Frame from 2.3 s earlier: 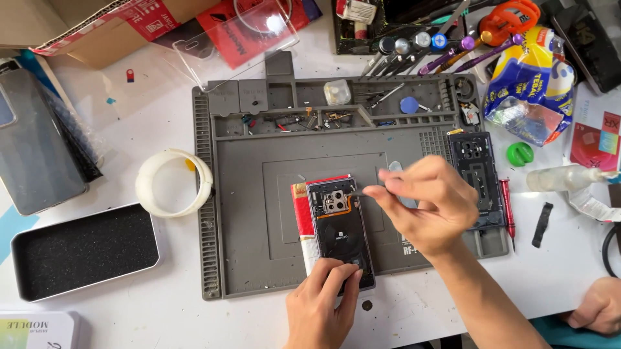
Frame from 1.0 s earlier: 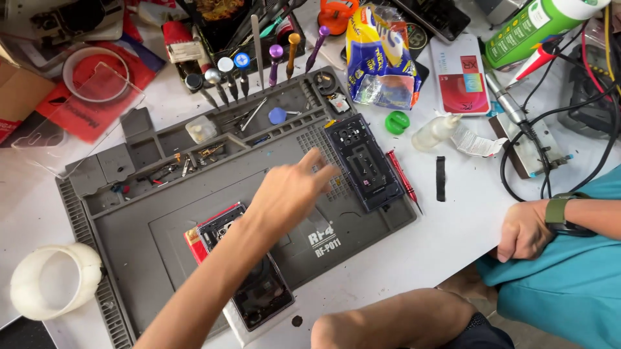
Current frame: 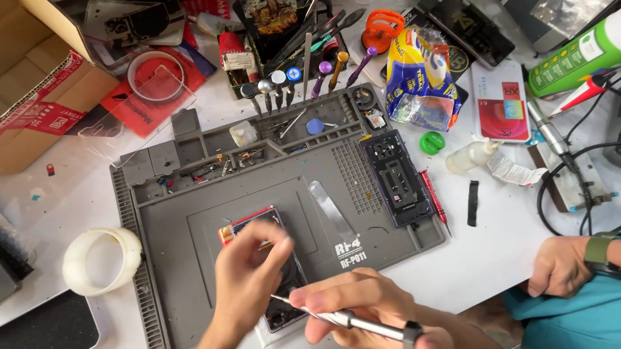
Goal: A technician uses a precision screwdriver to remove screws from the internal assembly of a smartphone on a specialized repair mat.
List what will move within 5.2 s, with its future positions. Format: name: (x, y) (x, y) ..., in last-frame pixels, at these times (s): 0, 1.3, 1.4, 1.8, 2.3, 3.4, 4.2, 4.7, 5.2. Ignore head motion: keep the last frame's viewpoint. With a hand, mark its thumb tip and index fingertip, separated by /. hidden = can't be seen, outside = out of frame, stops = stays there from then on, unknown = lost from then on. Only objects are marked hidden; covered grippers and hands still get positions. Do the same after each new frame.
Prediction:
silver precision screwdriver with black cap: (349, 321) (306, 288) (305, 283) (293, 250) (266, 238) (242, 238) (232, 254) (234, 246) (258, 229)
left hand: (290, 240)/(281, 252) (259, 272)/(280, 288) (261, 274)/(283, 282) (259, 292)/(259, 290) (263, 287)/(239, 266) (266, 288)/(259, 276) (283, 279)/(261, 252) (279, 281)/(259, 255) (280, 274)/(257, 250)
right hand: (419, 335)/(315, 307) (342, 292)/(284, 291) (348, 285)/(277, 298) (276, 274)/(329, 211) (267, 239)/(275, 231) (232, 252)/(233, 241) (242, 258)/(231, 262) (237, 261)/(226, 254) (253, 238)/(263, 212)

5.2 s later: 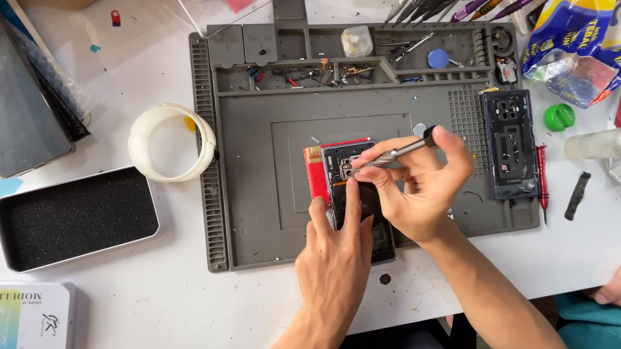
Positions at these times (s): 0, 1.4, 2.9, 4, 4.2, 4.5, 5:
silver precision screwdriver with black cap: (393, 155) (376, 181) (371, 166) (401, 154) (413, 174) (400, 155) (424, 153)
left hand: (364, 215)/(350, 183) (371, 217)/(347, 193) (361, 214)/(344, 192) (326, 210)/(322, 198) (320, 209)/(319, 200) (322, 207)/(319, 198) (331, 197)/(329, 188)
right hand: (367, 166)/(430, 133) (355, 187)/(382, 182) (352, 174)/(407, 162) (379, 168)/(429, 132) (383, 179)/(389, 172) (381, 169)/(430, 128) (401, 163)/(462, 125)

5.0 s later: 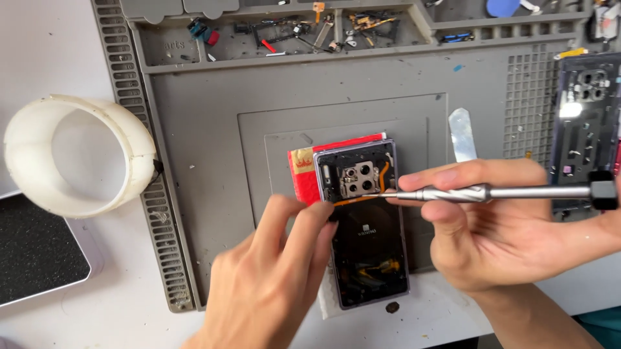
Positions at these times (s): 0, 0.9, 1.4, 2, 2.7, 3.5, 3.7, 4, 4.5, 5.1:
silver precision screwdriver with black cap: (485, 193) outside outside outside outside outside outside outside outside (453, 228)
dark phone back cover: (585, 134) (585, 134) (585, 134) (585, 134) (585, 134) (563, 139) (555, 126) (566, 137) (551, 135) (551, 135)
left hand: (325, 225)/(322, 211) (331, 204)/(338, 191) (329, 204)/(336, 192) (330, 206)/(335, 187) (466, 227)/(457, 190) (536, 149)/(576, 143) (563, 163)/(581, 159) (547, 202)/(561, 192) (324, 203)/(340, 200) (314, 223)/(311, 213)
right hand: (435, 191)/(589, 169) outside outside outside outside outside outside outside outside (423, 221)/(543, 250)

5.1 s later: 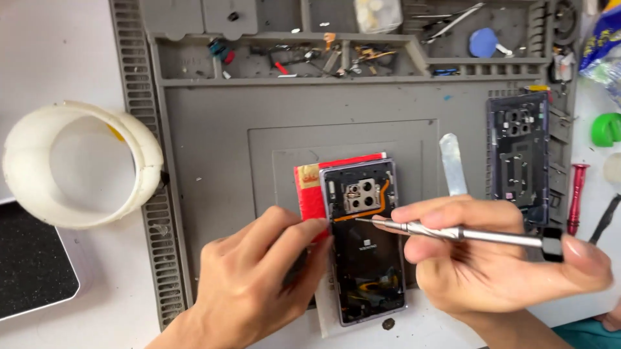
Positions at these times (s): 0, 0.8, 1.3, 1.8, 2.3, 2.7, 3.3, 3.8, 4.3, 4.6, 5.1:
silver precision screwdriver with black cap: (458, 234) (425, 253) (414, 236) (522, 231) (519, 245) (496, 269) (495, 294) (521, 291) (561, 287) (520, 268) hidden
left hand: (322, 234)/(321, 224) (326, 226)/(324, 224) (328, 229)/(323, 228) (350, 235)/(349, 216) (360, 234)/(352, 213) (365, 246)/(354, 224) (363, 245)/(350, 207) (326, 219)/(326, 198) (344, 230)/(343, 203) (347, 236)/(339, 215) (333, 215)/(336, 196)
right hand: (427, 229)/(539, 248) (400, 235)/(379, 219) (387, 215)/(486, 271) (463, 205)/outside (453, 234)/(474, 222) (460, 292)/(462, 227) (471, 276)/(450, 241) unknown

